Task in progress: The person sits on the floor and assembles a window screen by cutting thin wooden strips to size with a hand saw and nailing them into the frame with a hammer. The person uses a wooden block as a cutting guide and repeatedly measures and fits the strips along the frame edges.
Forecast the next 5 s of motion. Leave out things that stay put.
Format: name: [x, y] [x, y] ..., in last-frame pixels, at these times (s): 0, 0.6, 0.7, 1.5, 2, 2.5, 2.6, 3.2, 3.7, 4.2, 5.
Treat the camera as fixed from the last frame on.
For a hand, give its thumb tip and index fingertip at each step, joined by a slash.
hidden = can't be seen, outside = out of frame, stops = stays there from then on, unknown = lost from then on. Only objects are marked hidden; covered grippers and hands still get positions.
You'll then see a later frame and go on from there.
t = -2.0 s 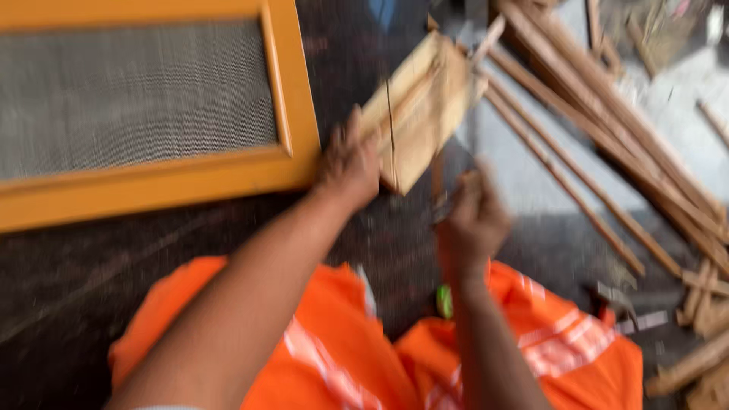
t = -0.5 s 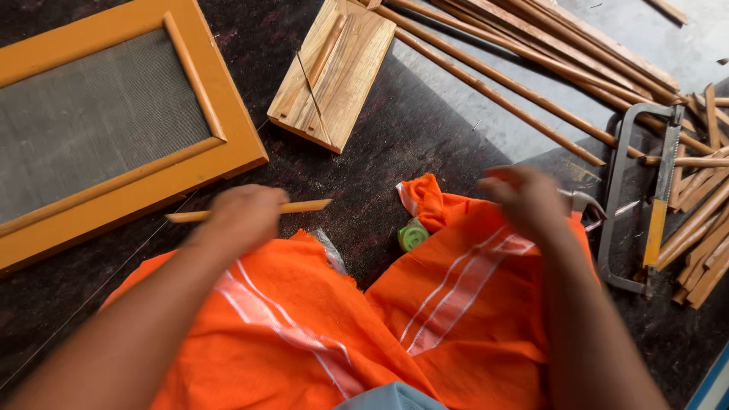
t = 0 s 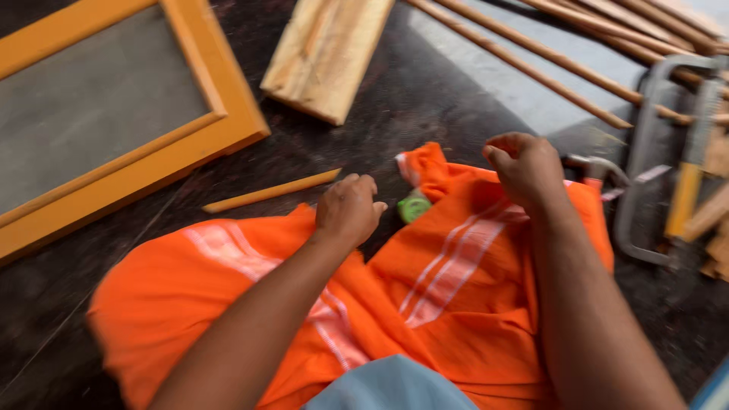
claw hammer with orange and black handle: [593, 182] [593, 182] [593, 182] [484, 54] [284, 63] [254, 84] [239, 88] [200, 62] [206, 94] [195, 89] [216, 93]
left hand: [378, 208]/[366, 195] [386, 186]/[379, 182] [384, 188]/[377, 181] [193, 86]/[192, 85] [198, 89]/[197, 90] [198, 88]/[195, 89] [197, 88]/[193, 89] stops
right hand: [489, 151]/[492, 147] [578, 213]/[587, 216] [576, 214]/[584, 217] [451, 163]/[455, 167] [303, 155]/[312, 154] [282, 162]/[292, 147] [275, 160]/[273, 125] [250, 148]/[221, 96] [255, 159]/[229, 110] [246, 153]/[216, 106] [262, 155]/[233, 111]

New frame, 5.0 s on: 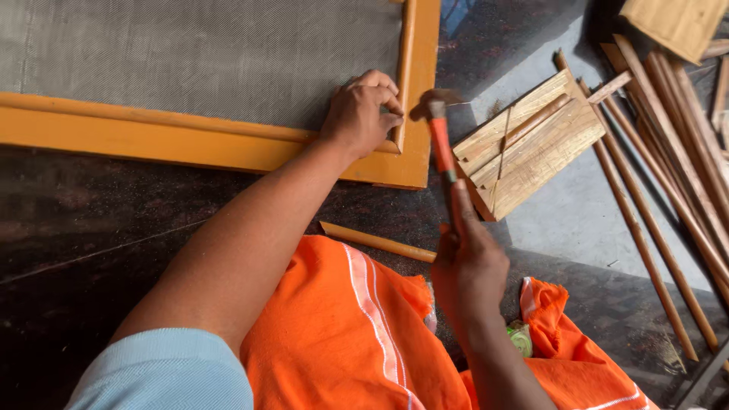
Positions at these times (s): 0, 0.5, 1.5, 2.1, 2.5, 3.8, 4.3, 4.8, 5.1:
claw hammer with orange and black handle: [441, 143] [467, 162] [486, 159] [563, 221] [525, 194] outside outside outside outside
left hand: [400, 116]/[394, 113] [401, 117]/[401, 111] [393, 121]/[398, 107] [397, 107]/[414, 89] [399, 111]/[414, 83] [405, 109]/[410, 83] [406, 107]/[410, 84] [410, 93]/[416, 50] [411, 96]/[414, 40]
right hand: [451, 228]/[461, 180] [462, 242]/[485, 202] [477, 244]/[503, 206] [539, 300]/[571, 271] [505, 279]/[537, 244] [462, 71]/[476, 23] [465, 62]/[480, 12] [457, 73]/[464, 21] [466, 63]/[479, 9]

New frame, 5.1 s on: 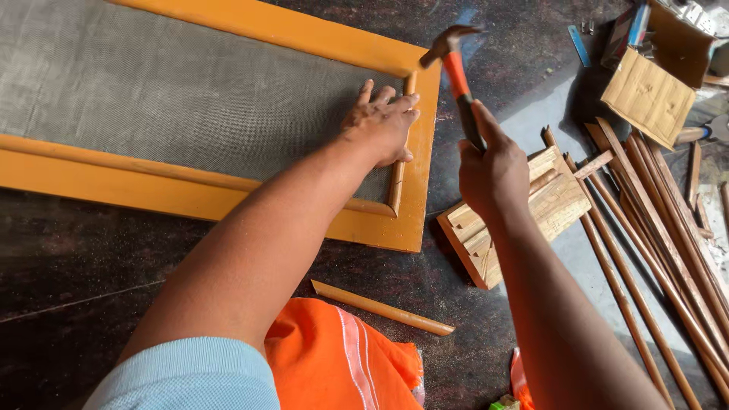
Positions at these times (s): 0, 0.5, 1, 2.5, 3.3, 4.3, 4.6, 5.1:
claw hammer with orange and black handle: [457, 75] [459, 74] [467, 88] [421, 209] [428, 210] [626, 344] stops
clear plastic bag of nails: [419, 378] [419, 378] [419, 378] [419, 378] [419, 378] [419, 378] [424, 378] [485, 369]
left hand: [408, 162]/[414, 112] [408, 160]/[414, 107] [408, 158]/[417, 105] [404, 154]/[411, 101] [401, 153]/[409, 97] [417, 263]/[421, 240] [425, 350]/[420, 349] [480, 349]/[480, 339]
right hand: [465, 143]/[479, 98] [460, 147]/[469, 106] [466, 164]/[482, 124] [437, 294]/[448, 256] [435, 292]/[449, 252] outside/[612, 385] outside/[613, 383] outside/[610, 376]

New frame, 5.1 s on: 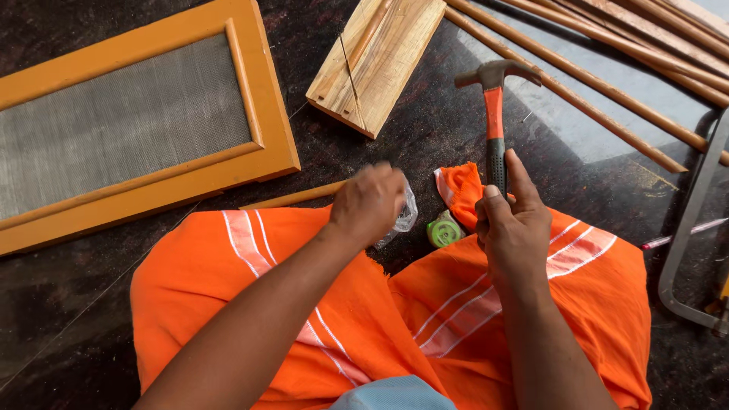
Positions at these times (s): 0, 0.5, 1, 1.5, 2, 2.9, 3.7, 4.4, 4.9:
claw hammer with orange and black handle: [494, 114] [476, 118] [466, 123] [468, 131] [413, 123] [229, 17] [231, 28] [244, 1] outside
left hand: [400, 199]/[394, 190] [389, 200]/[393, 194] [401, 205]/[404, 205] [309, 88]/[310, 81] [247, 38]/[246, 39] [246, 37]/[246, 36] [243, 36]/[243, 34] [266, 54]/[211, 22] [266, 55]/[211, 24]
right hand: [489, 189]/[508, 153] [477, 190]/[494, 154] [468, 191]/[484, 157] [470, 198]/[485, 165] [425, 201]/[441, 161] [273, 82]/[258, 38] [275, 86]/[260, 43] [281, 75]/[278, 31] [286, 80]/[272, 30]

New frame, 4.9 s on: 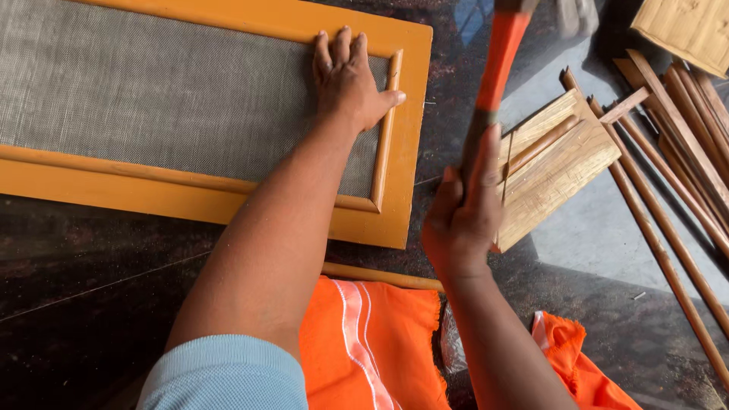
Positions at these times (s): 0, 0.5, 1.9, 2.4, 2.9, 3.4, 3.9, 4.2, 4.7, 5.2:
claw hammer with orange and black handle: [498, 63] [424, 100] [504, 206] [575, 255] [636, 335] [653, 395] outside outside [466, 335] [409, 266]
orange wooden window screen frame: [182, 93] [182, 93] [159, 113] [190, 133] [424, 188] [424, 188] [424, 188] [424, 188] [424, 188] [357, 72]
short mitred wooden strip: [387, 277] [387, 277] [387, 277] [387, 277] [387, 277] [435, 314] [509, 290] [436, 173] [198, 171] [188, 130]
left hand: [398, 102]/[354, 36] [398, 113]/[356, 25] [196, 251]/[164, 171] [293, 227]/[259, 179] [432, 266]/[426, 240] [444, 323]/[450, 304] [540, 278]/[517, 280] [482, 132]/[475, 116] [157, 151]/[152, 137] [167, 111]/[128, 105]
right hand: [455, 177]/[482, 126] [436, 182]/[441, 130] [515, 293]/[528, 256] [576, 352]/[593, 314] outside/[645, 390] outside outside outside outside/[490, 371] [439, 330]/[441, 298]

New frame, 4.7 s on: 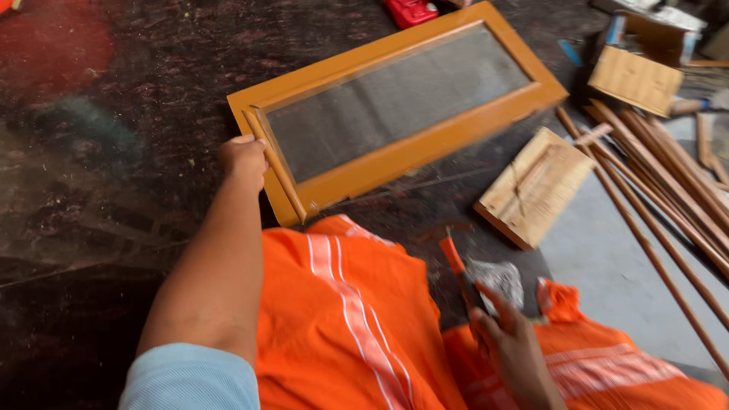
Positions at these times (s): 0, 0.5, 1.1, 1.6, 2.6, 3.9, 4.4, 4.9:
claw hammer with orange and black handle: [453, 256] [416, 234] [435, 244] [557, 268] [459, 230] [459, 218] stops
orange wooden window screen frame: [393, 102] [381, 96] [428, 107] [405, 131] stops
short mitred wooden strip: [275, 166] [269, 146] [302, 165] [312, 180] stops
clear plastic bag of nails: [497, 286] [497, 286] [497, 286] [497, 286] [451, 273] [446, 266] stops
left hand: [262, 138]/[259, 133] [267, 124]/[244, 121] [333, 159]/[294, 159] [418, 339]/[408, 322] [439, 278]/[439, 276] [350, 179]/[352, 178] [323, 189]/[324, 191] [321, 190]/[322, 192]
right hand: [475, 313]/[474, 288] [438, 274]/[441, 259] [455, 292]/[460, 268] [560, 313]/[567, 292] [484, 270]/[481, 254] [484, 255]/[481, 245] stops

